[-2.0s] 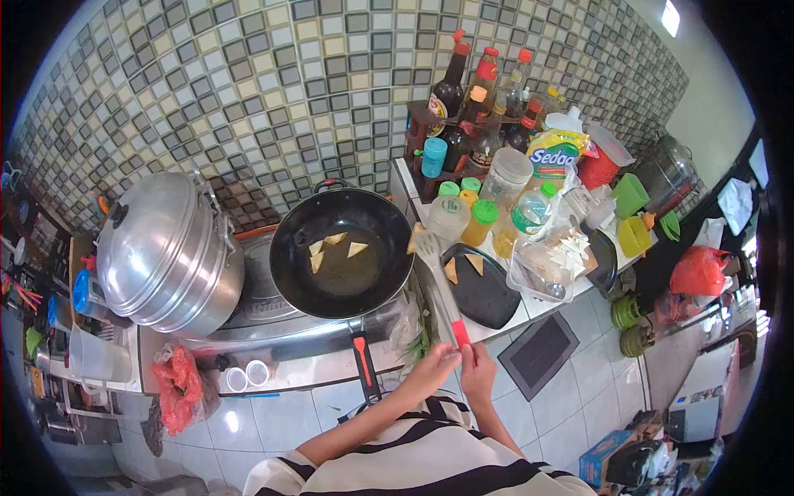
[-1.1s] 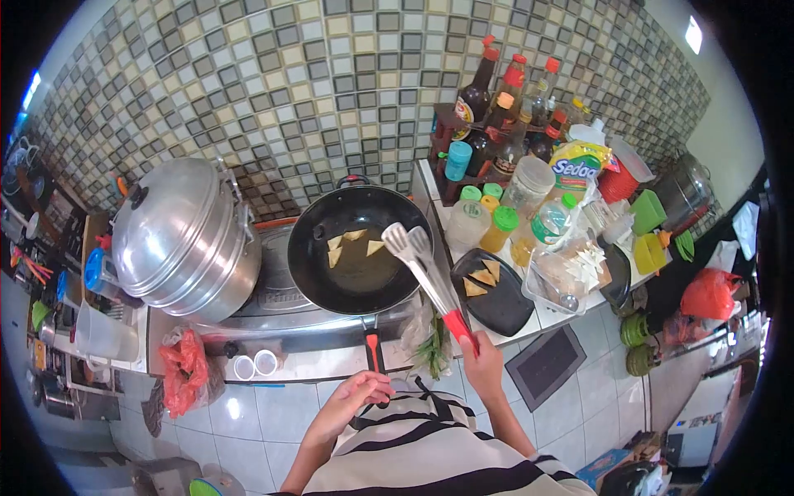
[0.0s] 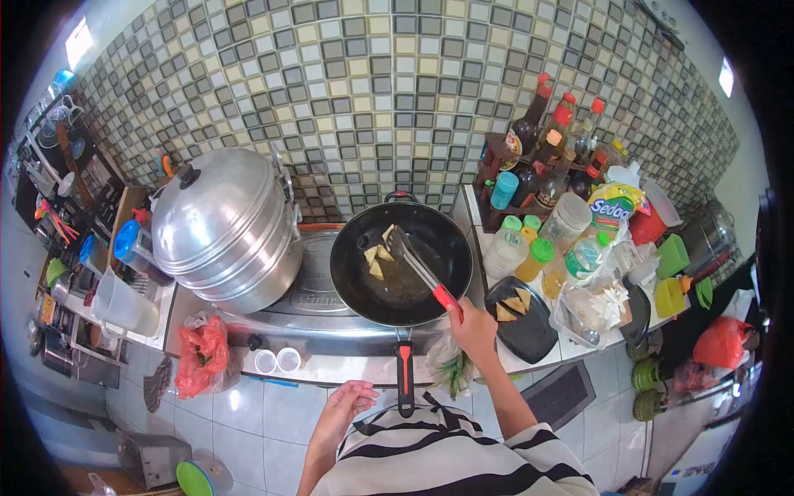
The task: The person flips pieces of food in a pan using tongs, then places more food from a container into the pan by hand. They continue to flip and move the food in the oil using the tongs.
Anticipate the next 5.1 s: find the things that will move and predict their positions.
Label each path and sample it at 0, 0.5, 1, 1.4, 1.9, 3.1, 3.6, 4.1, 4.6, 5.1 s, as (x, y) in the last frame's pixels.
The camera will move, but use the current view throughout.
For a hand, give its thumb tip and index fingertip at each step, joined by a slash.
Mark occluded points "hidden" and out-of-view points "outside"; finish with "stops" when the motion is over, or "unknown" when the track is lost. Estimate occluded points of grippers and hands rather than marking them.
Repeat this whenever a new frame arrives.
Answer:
metal tongs with red handles: (424, 273) (449, 269) (461, 282) (462, 285) (469, 286) (532, 337) (439, 289) (414, 280) (447, 273) (426, 289)
triangular fried food piece: (390, 233) (413, 215) (425, 231) (426, 234) (433, 234) (521, 293) (511, 291) stops
triangular fried food piece: (383, 253) (383, 253) (383, 253) (383, 253) (383, 253) (383, 253) (383, 253) (382, 261) (404, 268) (400, 269)
left hand: (357, 387)/(370, 386) (350, 386)/(360, 388) (349, 393)/(351, 407) (343, 418)/(341, 431) (339, 440)/(336, 446) (344, 434)/(341, 435) (341, 435)/(340, 442) (344, 444)/(342, 450) (343, 438)/(341, 442) (343, 445)/(340, 446)
right hand: (452, 307)/(462, 311) (479, 326)/(488, 330) (490, 340)/(499, 344) (492, 340)/(500, 347) (496, 344)/(503, 350) (537, 381)/(536, 393) (462, 314)/(473, 320) (434, 297)/(446, 297) (474, 306)/(484, 310) (449, 305)/(459, 309)

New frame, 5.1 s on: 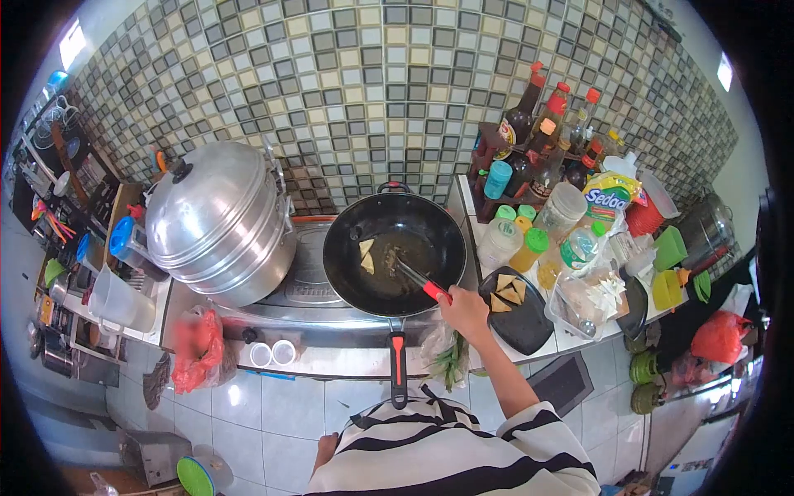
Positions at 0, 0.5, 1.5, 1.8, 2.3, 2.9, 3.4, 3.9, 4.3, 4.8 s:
metal tongs with red handles: (418, 279) (415, 272) (440, 251) (442, 249) (443, 250) (435, 265) (421, 283) (399, 303) (395, 298) (402, 290)
triangular fried food piece: (391, 259) (380, 246) (402, 197) (404, 195) (405, 197) (398, 212) (381, 240) (363, 291) (360, 285) (362, 264)
left hand: (339, 437)/(337, 439) (342, 438)/(339, 439) (343, 438)/(340, 439) (343, 437)/(340, 439) (341, 438)/(339, 438) (330, 388)/(334, 405) (371, 379)/(377, 396) (389, 385)/(399, 393) stops
right hand: (441, 295)/(452, 299) (447, 305)/(457, 309) (470, 307)/(479, 312) (473, 307)/(481, 312) (474, 309)/(483, 312) (469, 316)/(462, 330) (458, 325)/(452, 339) (437, 322)/(445, 330) (428, 313)/(436, 317) (446, 318)/(448, 329)

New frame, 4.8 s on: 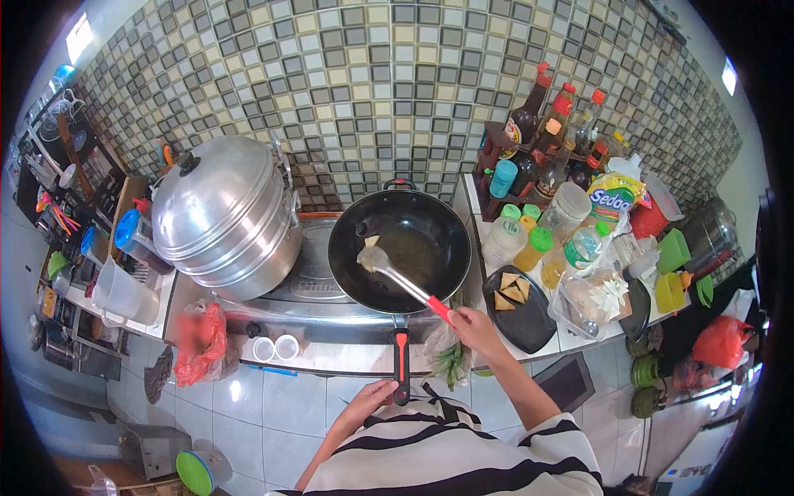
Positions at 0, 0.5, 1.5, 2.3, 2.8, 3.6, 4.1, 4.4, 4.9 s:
metal tongs with red handles: (407, 285) (450, 239) (463, 248) (529, 329) (512, 313) (394, 279) (398, 263) (403, 264) (403, 272)
triangular fried food piece: (367, 259) (405, 185) (417, 192) (511, 283) stops
right hand: (450, 315)/(452, 326) (486, 301)/(493, 307) (493, 310)/(497, 316) (533, 383)/(529, 394) (521, 364)/(520, 374) (414, 293)/(430, 288) (413, 265)/(439, 269) (417, 268)/(440, 283) (428, 283)/(444, 289)

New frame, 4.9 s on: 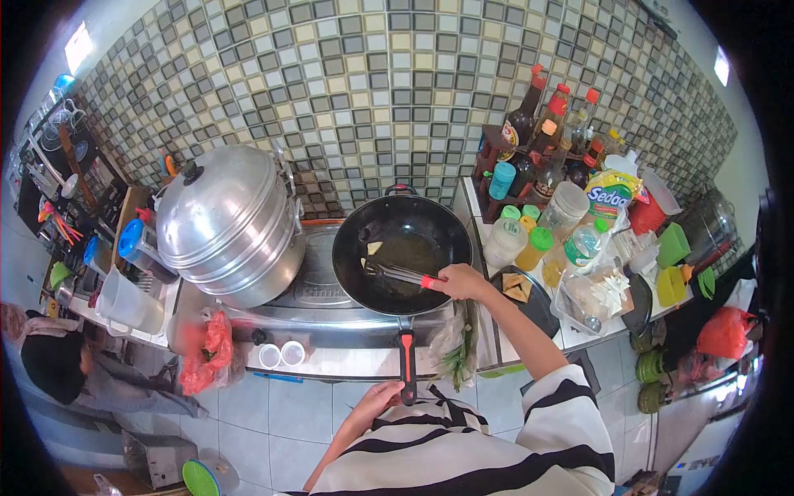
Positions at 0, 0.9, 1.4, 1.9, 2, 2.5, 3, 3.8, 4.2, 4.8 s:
metal tongs with red handles: (407, 275) (437, 254) (440, 262) (447, 269) (448, 269) (458, 271) (459, 270) (478, 312) stops
triangular fried food piece: (371, 268) (387, 203) (392, 209) (403, 215) (404, 215) (418, 213) (423, 212) (457, 261) stops
right hand: (431, 285)/(447, 291) (473, 303)/(487, 305) (478, 312)/(490, 313) (479, 317)/(490, 318) (481, 319)/(492, 320) (487, 324)/(498, 328) (489, 325)/(500, 330) (494, 355)/(502, 363) stops

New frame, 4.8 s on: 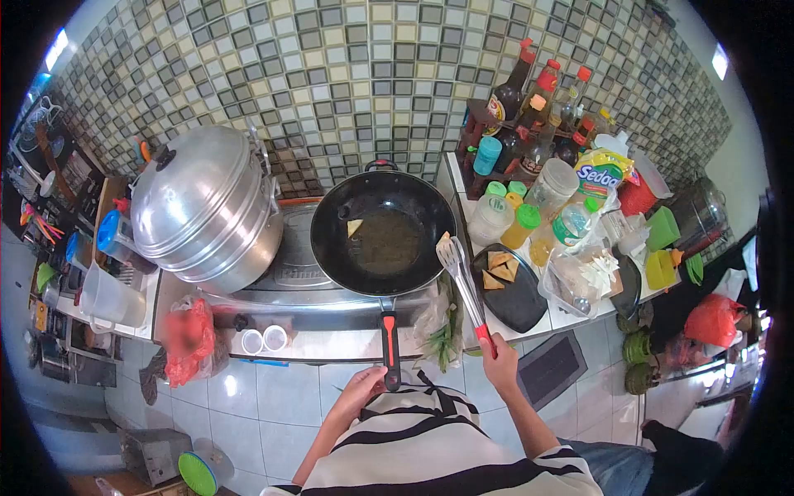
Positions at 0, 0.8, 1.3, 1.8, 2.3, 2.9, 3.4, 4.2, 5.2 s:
metal tongs with red handles: (468, 291) (509, 312) (511, 301) (425, 261) (379, 235) (400, 253) (385, 260) (403, 259) (405, 252)
triangular fried food piece: (444, 241) (498, 261) (487, 259) stops
triangular fried food piece: (354, 227) (354, 227) (354, 227) (354, 227) (351, 231) (358, 248) (355, 246) (359, 201) (373, 190)
left hand: (383, 367)/(391, 374) (384, 368)/(393, 372) (385, 369)/(394, 373) (385, 367)/(394, 373) (384, 368)/(393, 373) (384, 367)/(390, 375) (384, 367)/(391, 375) (346, 370)/(354, 372) (390, 400)/(401, 404)
right hand: (484, 339)/(492, 347) (512, 355)/(512, 369) (511, 347)/(512, 361) (450, 305)/(462, 312) (395, 249)/(411, 255) (420, 271)/(433, 272) (411, 276)/(425, 277) (433, 312)/(443, 311) (426, 312)/(427, 324)

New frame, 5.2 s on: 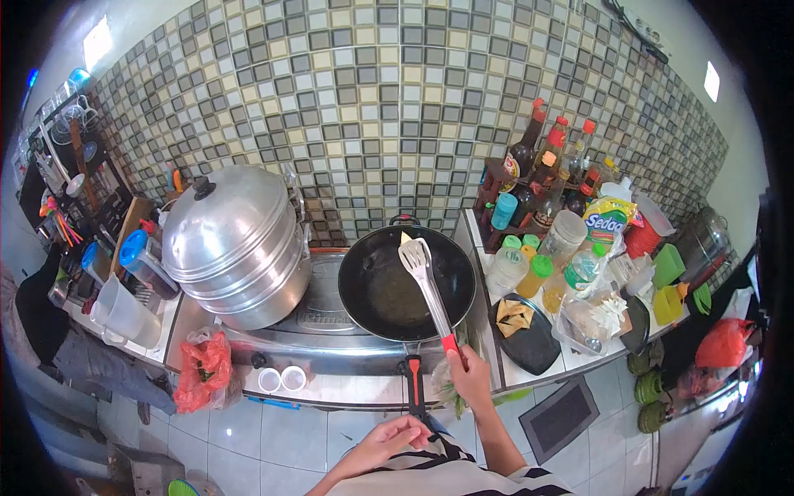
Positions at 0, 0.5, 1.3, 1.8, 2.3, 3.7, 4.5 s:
metal tongs with red handles: (433, 298) (444, 308) (462, 332) (472, 342) (473, 351) (469, 340) (430, 287)
triangular fried food piece: (406, 241) (415, 261) (424, 286) (436, 296) (440, 306) (393, 293) (393, 293)
left hand: (419, 431)/(428, 435) (423, 433)/(432, 437) (396, 415)/(397, 408) (410, 418)/(417, 415) stops
right hand: (451, 352)/(451, 364) (469, 356)/(481, 356) (489, 375)/(501, 376) (495, 392)/(505, 396) (493, 398)/(501, 395) (490, 387)/(500, 387) (465, 301)/(467, 293)

